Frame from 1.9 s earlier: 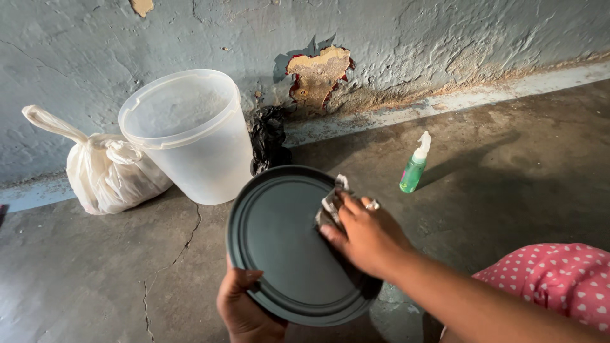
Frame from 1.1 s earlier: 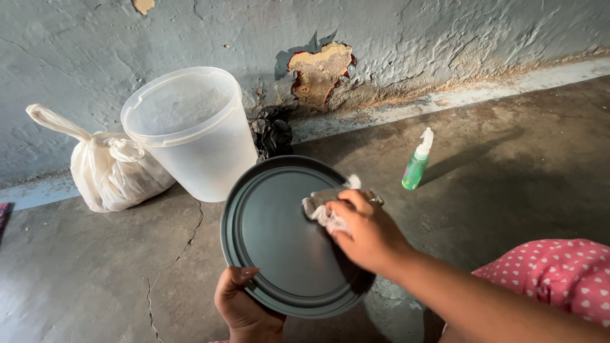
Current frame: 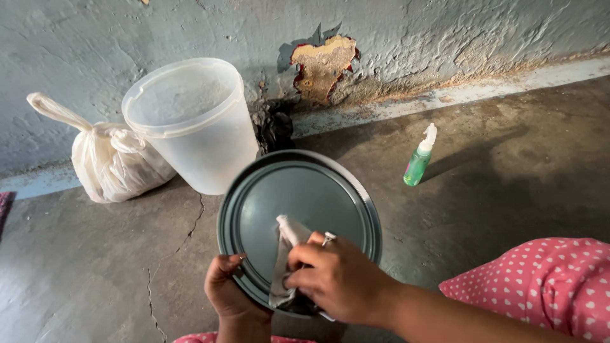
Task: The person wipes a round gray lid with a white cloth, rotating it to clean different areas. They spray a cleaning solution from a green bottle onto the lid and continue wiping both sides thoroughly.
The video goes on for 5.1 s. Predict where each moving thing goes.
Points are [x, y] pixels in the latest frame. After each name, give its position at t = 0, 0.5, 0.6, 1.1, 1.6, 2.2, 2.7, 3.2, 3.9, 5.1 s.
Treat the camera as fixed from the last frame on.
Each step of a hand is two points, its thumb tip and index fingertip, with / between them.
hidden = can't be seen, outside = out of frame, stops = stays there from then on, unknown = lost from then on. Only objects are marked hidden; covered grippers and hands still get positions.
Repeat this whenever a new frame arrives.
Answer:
round gray plastic lid: [299, 232] [319, 235] [328, 242] [333, 223] [332, 219] [330, 217] [335, 221] [327, 223] [287, 234] [310, 236]
white cloth: [287, 252] [356, 190] [364, 199] [367, 186] [368, 184] [367, 183] [289, 243] [296, 222] [312, 245] [335, 263]
left hand: [236, 259]/[258, 237] [243, 251]/[258, 240] [255, 244]/[266, 240] [302, 249]/[266, 232] [299, 249]/[266, 229] [295, 239]/[262, 221] [257, 227]/[280, 214] [243, 235]/[276, 222] [207, 249]/[234, 230] [247, 239]/[231, 222]
right hand: [306, 280]/[298, 279] [345, 194]/[360, 145] [353, 200]/[367, 165] [362, 186]/[385, 144] [362, 184]/[387, 140] [363, 183]/[388, 140] [302, 268]/[285, 233] [315, 240]/[296, 219] [304, 278]/[314, 234] [330, 306]/[322, 259]

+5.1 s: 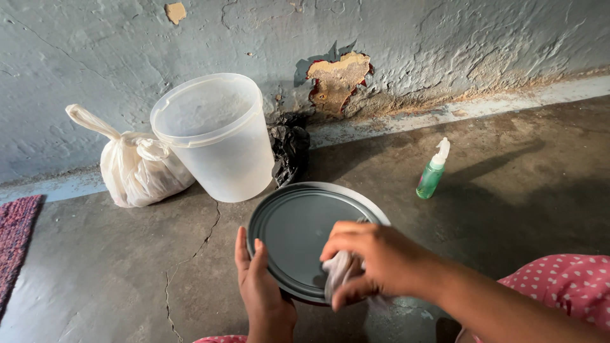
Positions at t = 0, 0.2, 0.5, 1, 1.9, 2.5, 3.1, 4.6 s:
round gray plastic lid: [319, 242] [310, 241] [304, 227] [338, 213] [306, 226] [302, 229] [290, 237] [299, 233]
white cloth: [343, 270] [317, 283] [331, 237] [385, 178] [452, 181] [453, 194] [398, 251] [385, 290]
green spray bottle: [432, 173] [432, 173] [432, 173] [432, 173] [432, 173] [411, 165] [367, 227] [347, 280]
left hand: [259, 243]/[244, 226] [246, 251]/[235, 235] [254, 233]/[225, 237] [327, 255]/[308, 251] [293, 227]/[286, 230] [267, 229]/[265, 233] [259, 232]/[254, 239] [252, 240]/[254, 241]
right hand: [337, 310]/[331, 265] [337, 304]/[304, 277] [331, 250]/[323, 245] [393, 188]/[375, 174] [433, 153]/[442, 117] [432, 164]/[434, 147] [369, 220]/[358, 202] [351, 291]/[323, 249]

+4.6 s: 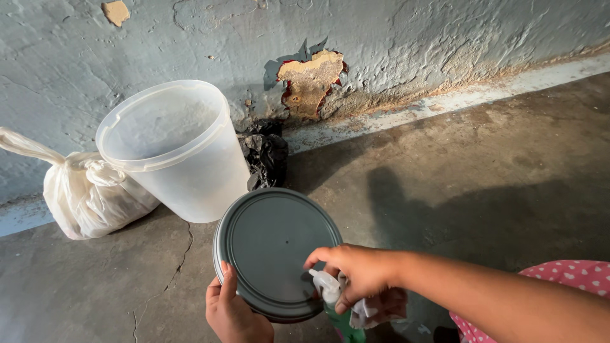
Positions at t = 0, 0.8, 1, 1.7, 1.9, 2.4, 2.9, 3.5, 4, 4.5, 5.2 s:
round gray plastic lid: [280, 252] [261, 237] [263, 239] [277, 236] [279, 234] [267, 237] [288, 255] [385, 259] [380, 254] [381, 257] [354, 273]
white cloth: [379, 307] [398, 293] [403, 317] [406, 244] [406, 252] [423, 264] [435, 274] [460, 193] [380, 229] [365, 249] [377, 191]
green spray bottle: [340, 310] [360, 299] [349, 315] [371, 232] [373, 242] [391, 262] [403, 269] hidden hidden hidden hidden
left hand: [227, 267]/[230, 267] [199, 277]/[212, 267] [202, 276]/[213, 273] [230, 270]/[236, 261] [237, 271]/[240, 263] [235, 292]/[238, 264] [253, 321]/[255, 287] [333, 294]/[344, 279] [340, 296]/[342, 280] [337, 312]/[338, 300] [294, 330]/[304, 308]
right hand: [343, 313]/[308, 268] [357, 299]/[322, 263] [363, 333]/[318, 296] [369, 232]/[378, 212] [371, 243]/[375, 216] [396, 258]/[392, 236] [408, 261]/[397, 224] [448, 168]/[451, 149] [359, 241]/[376, 199] [384, 269]/[358, 242] [380, 212]/[368, 175]

